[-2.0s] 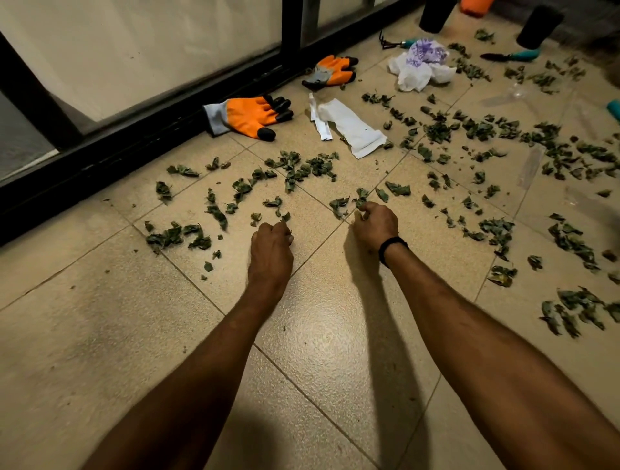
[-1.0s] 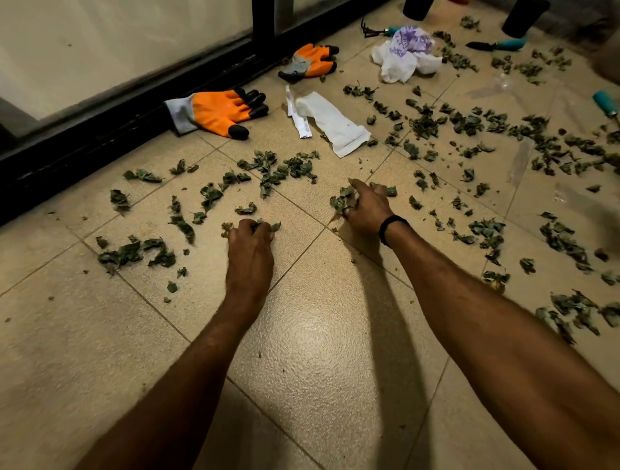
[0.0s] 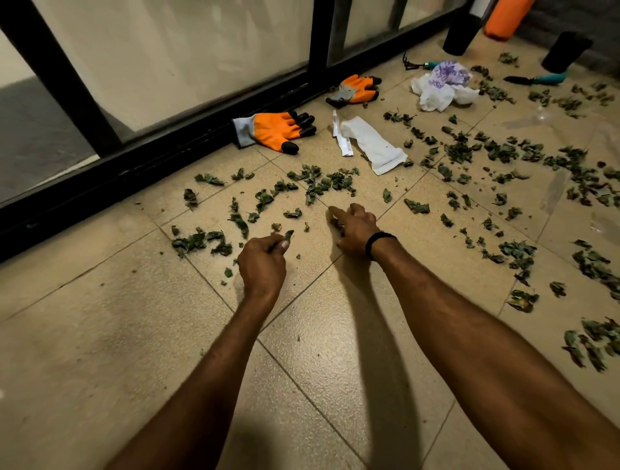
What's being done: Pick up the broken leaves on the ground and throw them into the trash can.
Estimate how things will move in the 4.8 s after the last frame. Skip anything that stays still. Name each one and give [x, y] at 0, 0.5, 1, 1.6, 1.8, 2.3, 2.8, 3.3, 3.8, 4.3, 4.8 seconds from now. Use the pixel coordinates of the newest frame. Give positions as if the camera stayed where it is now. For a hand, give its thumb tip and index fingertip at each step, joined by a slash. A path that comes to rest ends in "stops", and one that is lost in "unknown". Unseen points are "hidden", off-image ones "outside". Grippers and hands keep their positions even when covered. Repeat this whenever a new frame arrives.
small bunch of dried leaf pieces: [285, 238] [271, 247] [86, 237] hidden hidden hidden hidden hidden hidden hidden hidden
bunch of dried green leaves: [337, 225] [334, 260] [194, 245] hidden hidden hidden hidden hidden hidden hidden hidden
clump of dark green leaves: [190, 242] [190, 242] [190, 242] [190, 242] [190, 242] [190, 242] [190, 242] [191, 242] [187, 233] [196, 235] [204, 249]
bunch of curled green leaves: [220, 243] [220, 243] [220, 243] [220, 243] [220, 243] [220, 243] [220, 243] [220, 243] [231, 241] [236, 227] [262, 230]
left hand: [286, 243]/[282, 236] [267, 253]/[265, 248] [86, 251]/[90, 246] unknown
right hand: [342, 240]/[331, 213] [342, 259]/[330, 265] [192, 241]/[185, 227] unknown

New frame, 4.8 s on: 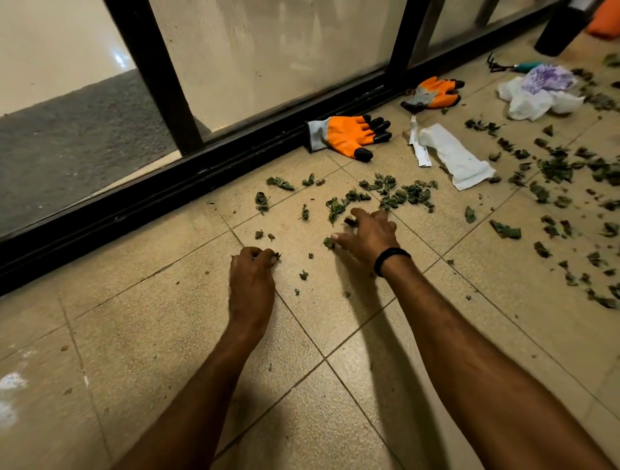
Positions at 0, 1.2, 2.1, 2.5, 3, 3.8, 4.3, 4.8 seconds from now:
clump of dark green leaves: [273, 256] [307, 264] outside hidden hidden hidden hidden hidden
bunch of curled green leaves: [332, 241] [328, 250] outside hidden hidden hidden hidden hidden
left hand: [269, 262]/[271, 255] [293, 285]/[300, 268] outside unknown
right hand: [334, 238]/[352, 219] [335, 252]/[329, 250] outside outside [109, 249]/[98, 260] [370, 315]/[368, 308] [386, 295]/[380, 291] [360, 296]/[351, 287]

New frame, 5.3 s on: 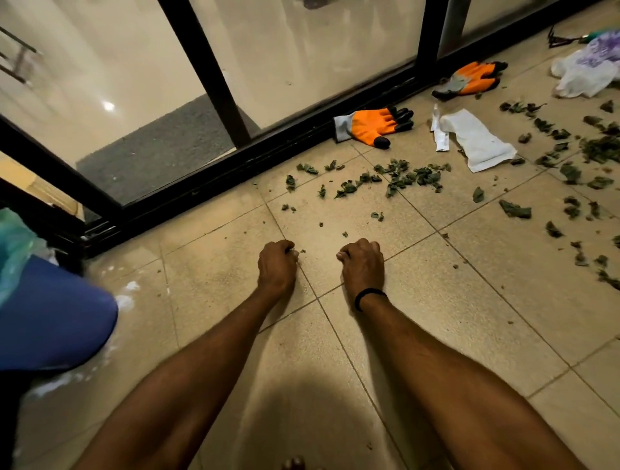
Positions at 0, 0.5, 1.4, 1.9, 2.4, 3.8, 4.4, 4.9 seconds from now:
small green leaf scraps: [377, 215] [377, 215] [374, 215] [365, 241] [367, 239] hidden hidden hidden
left hand: [293, 252]/[293, 243] [301, 244]/[305, 244] [326, 225]/[330, 227] [332, 228]/[335, 230] [326, 227]/[329, 230] outside [200, 196]/[192, 193] [382, 234]/[375, 228]
right hand: [344, 254]/[343, 256] [360, 232]/[352, 230] [382, 220]/[373, 213] [371, 245]/[360, 236] [375, 243]/[368, 246] outside [248, 198]/[244, 205] [471, 269]/[478, 263]

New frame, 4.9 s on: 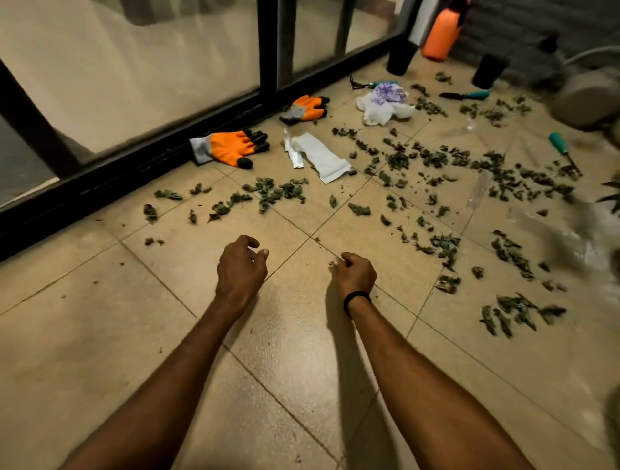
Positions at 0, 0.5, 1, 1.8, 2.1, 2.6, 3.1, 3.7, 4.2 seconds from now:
cluster of crumpled green leaves: [220, 209] [220, 209] [220, 209] [224, 198] [228, 199] [211, 199] [192, 214] [186, 235] outside
handful of broken green leaves: [287, 191] [287, 191] [287, 191] [282, 191] [286, 189] [273, 197] [256, 203] [242, 223] [7, 210]
left hand: [266, 248]/[257, 244] [281, 242]/[275, 239] [236, 233]/[230, 230] [242, 204]/[235, 188] [234, 206]/[239, 202] [212, 194]/[214, 193] [207, 217]/[200, 209] [185, 234]/[189, 230] outside
right hand: [342, 262]/[346, 256] [329, 246]/[326, 248] [307, 232]/[301, 233] [282, 203]/[278, 198] [273, 193]/[290, 180] [271, 195]/[270, 198] [248, 208]/[254, 196] [233, 215]/[235, 214] outside

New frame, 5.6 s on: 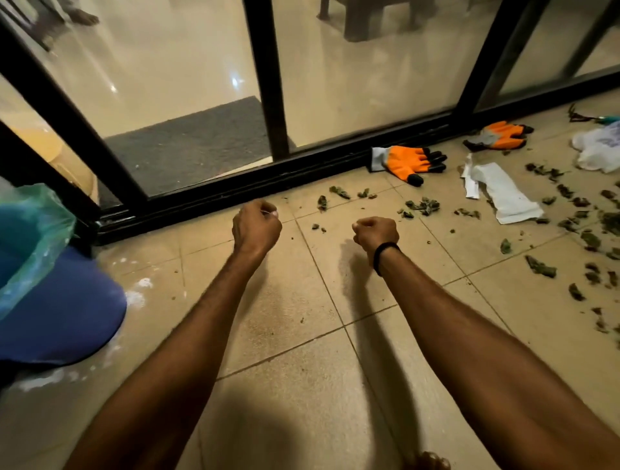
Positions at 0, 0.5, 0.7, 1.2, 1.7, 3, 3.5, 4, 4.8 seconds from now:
curled dark leaf pieces: [323, 203] [323, 203] [323, 203] [323, 203] [326, 201] [293, 199] [293, 212] [127, 166] hidden
bunch of green leaf fragments: [339, 192] [339, 192] [339, 192] [339, 192] [339, 189] [326, 207] [315, 211] [200, 182] hidden
left hand: [273, 212]/[274, 207] [298, 235]/[294, 227] [314, 227]/[305, 222] [320, 220]/[321, 220] [332, 198]/[324, 189] [296, 195]/[295, 198] [292, 208]/[296, 211] [133, 158]/[137, 156] outside
right hand: [354, 226]/[355, 227] [379, 257]/[381, 253] [382, 259]/[380, 258] [382, 215]/[377, 213] [336, 191]/[342, 182] [329, 203]/[327, 205] [318, 211]/[317, 209] [197, 183]/[191, 178] [108, 171]/[104, 169]

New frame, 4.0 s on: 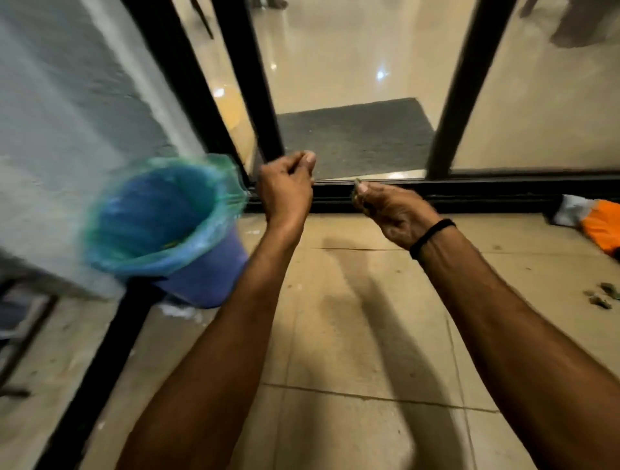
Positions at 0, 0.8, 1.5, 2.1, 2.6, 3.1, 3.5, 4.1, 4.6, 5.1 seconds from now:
left hand: [311, 154]/[315, 153] [204, 154]/[203, 139] [392, 255]/[389, 249] [439, 244]/[434, 233] [442, 239]/[441, 241] [378, 246]/[377, 247] [306, 264]/[310, 258] [289, 290]/[284, 281] [294, 293]/[298, 292] [126, 182]/[129, 179]
right hand: [357, 192]/[354, 186] [287, 163]/[284, 159] [520, 268]/[523, 268] [498, 246]/[497, 245] [552, 263]/[549, 263] [507, 277]/[499, 278] [432, 272]/[424, 271] [382, 278]/[375, 281] [366, 291]/[365, 289] [212, 159]/[209, 150]

